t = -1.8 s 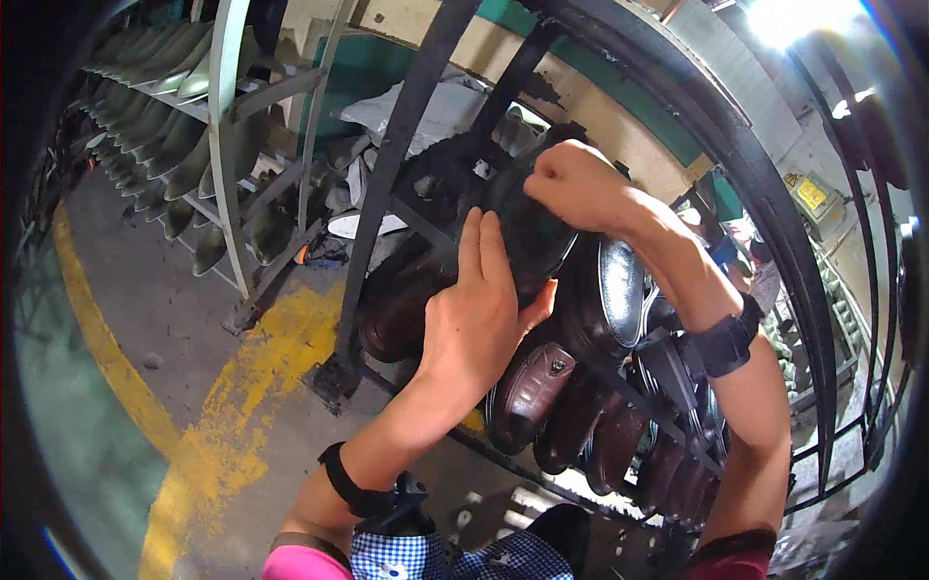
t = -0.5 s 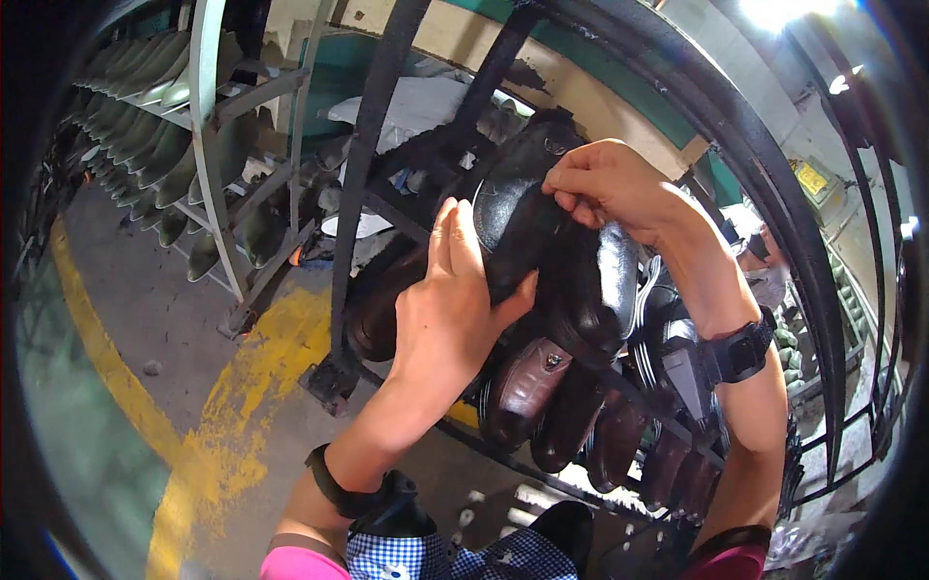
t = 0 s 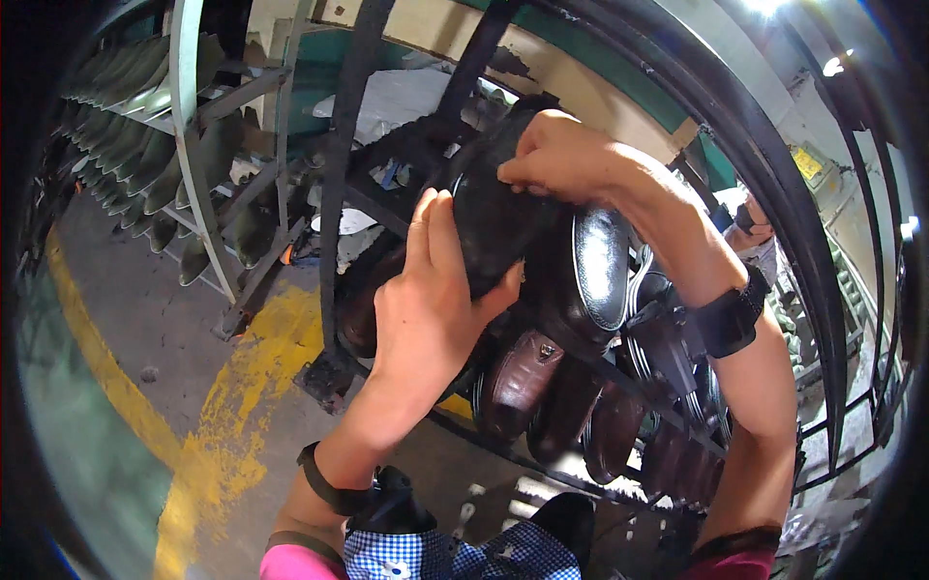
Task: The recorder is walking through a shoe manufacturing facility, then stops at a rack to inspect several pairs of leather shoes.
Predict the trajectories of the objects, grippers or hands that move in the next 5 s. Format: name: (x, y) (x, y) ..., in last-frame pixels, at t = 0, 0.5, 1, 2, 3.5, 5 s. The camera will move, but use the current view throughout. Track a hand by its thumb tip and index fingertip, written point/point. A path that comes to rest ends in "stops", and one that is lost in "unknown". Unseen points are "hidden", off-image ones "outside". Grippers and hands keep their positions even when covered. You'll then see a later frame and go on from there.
left hand: (508, 271)/(446, 197) (508, 271)/(441, 197) (508, 267)/(436, 195) (505, 267)/(438, 197) (460, 234)/(412, 265) unknown
right hand: (496, 179)/(535, 187) (528, 142)/(528, 155) (517, 173)/(519, 189) (634, 337)/(612, 309) (594, 494)/(574, 491) unknown

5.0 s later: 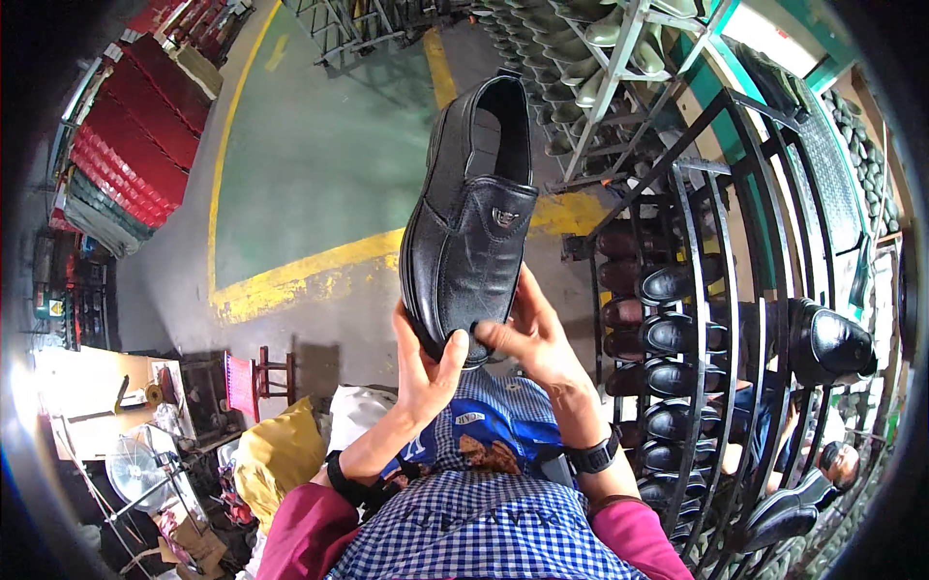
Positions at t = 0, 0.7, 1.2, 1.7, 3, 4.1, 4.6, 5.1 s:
black leather loafer with metal emblem: (472, 225) (365, 137) (407, 142) (545, 222) (653, 238) stops
left hand: (458, 330)/(425, 288) (356, 236)/(331, 208) (383, 218)/(366, 192) (487, 275)/(481, 274) (398, 257)/(401, 262) (424, 215)/(426, 219) stops
right hand: (486, 311)/(499, 252) (368, 198)/(402, 162) (407, 173)/(430, 174) (524, 274)/(541, 268) (693, 139)/(669, 134) unknown

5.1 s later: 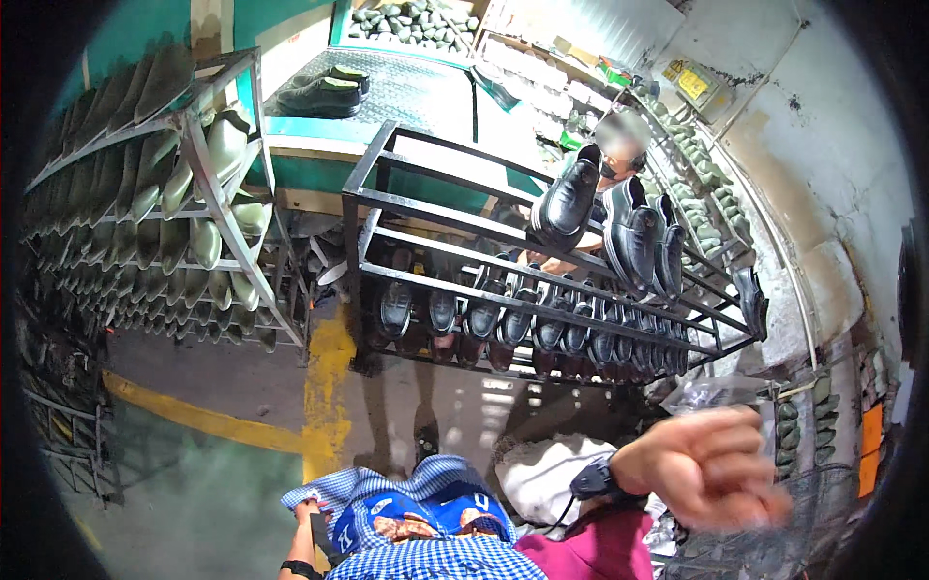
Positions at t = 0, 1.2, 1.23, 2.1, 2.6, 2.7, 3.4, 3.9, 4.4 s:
left hand: (309, 494)/(311, 494) (563, 247)/(550, 202) (566, 250)/(552, 206) (550, 254)/(543, 208) (557, 259)/(544, 209) (559, 257)/(546, 209) (560, 261)/(550, 194) (607, 289)/(615, 240) (614, 310)/(633, 276)
right hand: (742, 523)/(726, 493) (569, 202)/(576, 202) (574, 201)/(579, 202) (568, 193)/(573, 197) (573, 198)/(572, 199) (578, 193)/(577, 193) (659, 237)/(654, 239) (641, 245)/(643, 235) (629, 241)/(627, 233)

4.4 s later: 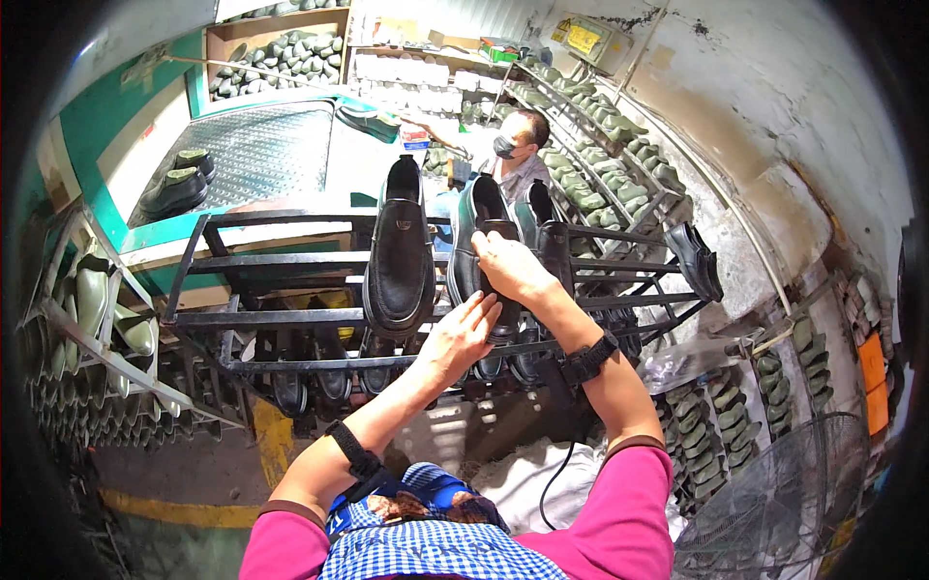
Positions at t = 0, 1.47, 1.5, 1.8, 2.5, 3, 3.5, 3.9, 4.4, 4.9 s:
left hand: (485, 350)/(495, 304) (493, 350)/(496, 306) (497, 350)/(502, 308) (549, 348)/(565, 306) (531, 341)/(552, 299) (542, 341)/(557, 302) (556, 380)/(559, 373) (442, 422)/(437, 424) (411, 447)/(410, 452) (394, 461)/(395, 466)
right hand: (485, 259)/(480, 249) (603, 292)/(598, 290) (600, 288)/(595, 285) (569, 263)/(567, 250) (530, 262)/(534, 258) (552, 255)/(549, 256) (573, 279)/(558, 276) (609, 319)/(601, 338) (692, 326)/(692, 323) (696, 279)/(699, 264)

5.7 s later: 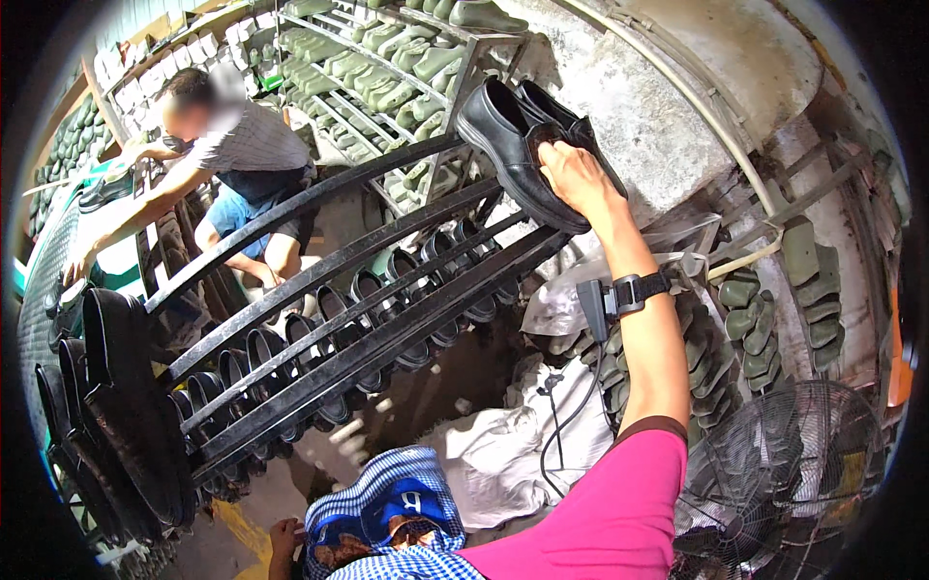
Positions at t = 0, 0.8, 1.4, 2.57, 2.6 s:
right hand: (543, 164)/(549, 158) (579, 157)/(576, 161) (590, 162)/(590, 148) (601, 154)/(597, 158) (602, 152)/(597, 155)

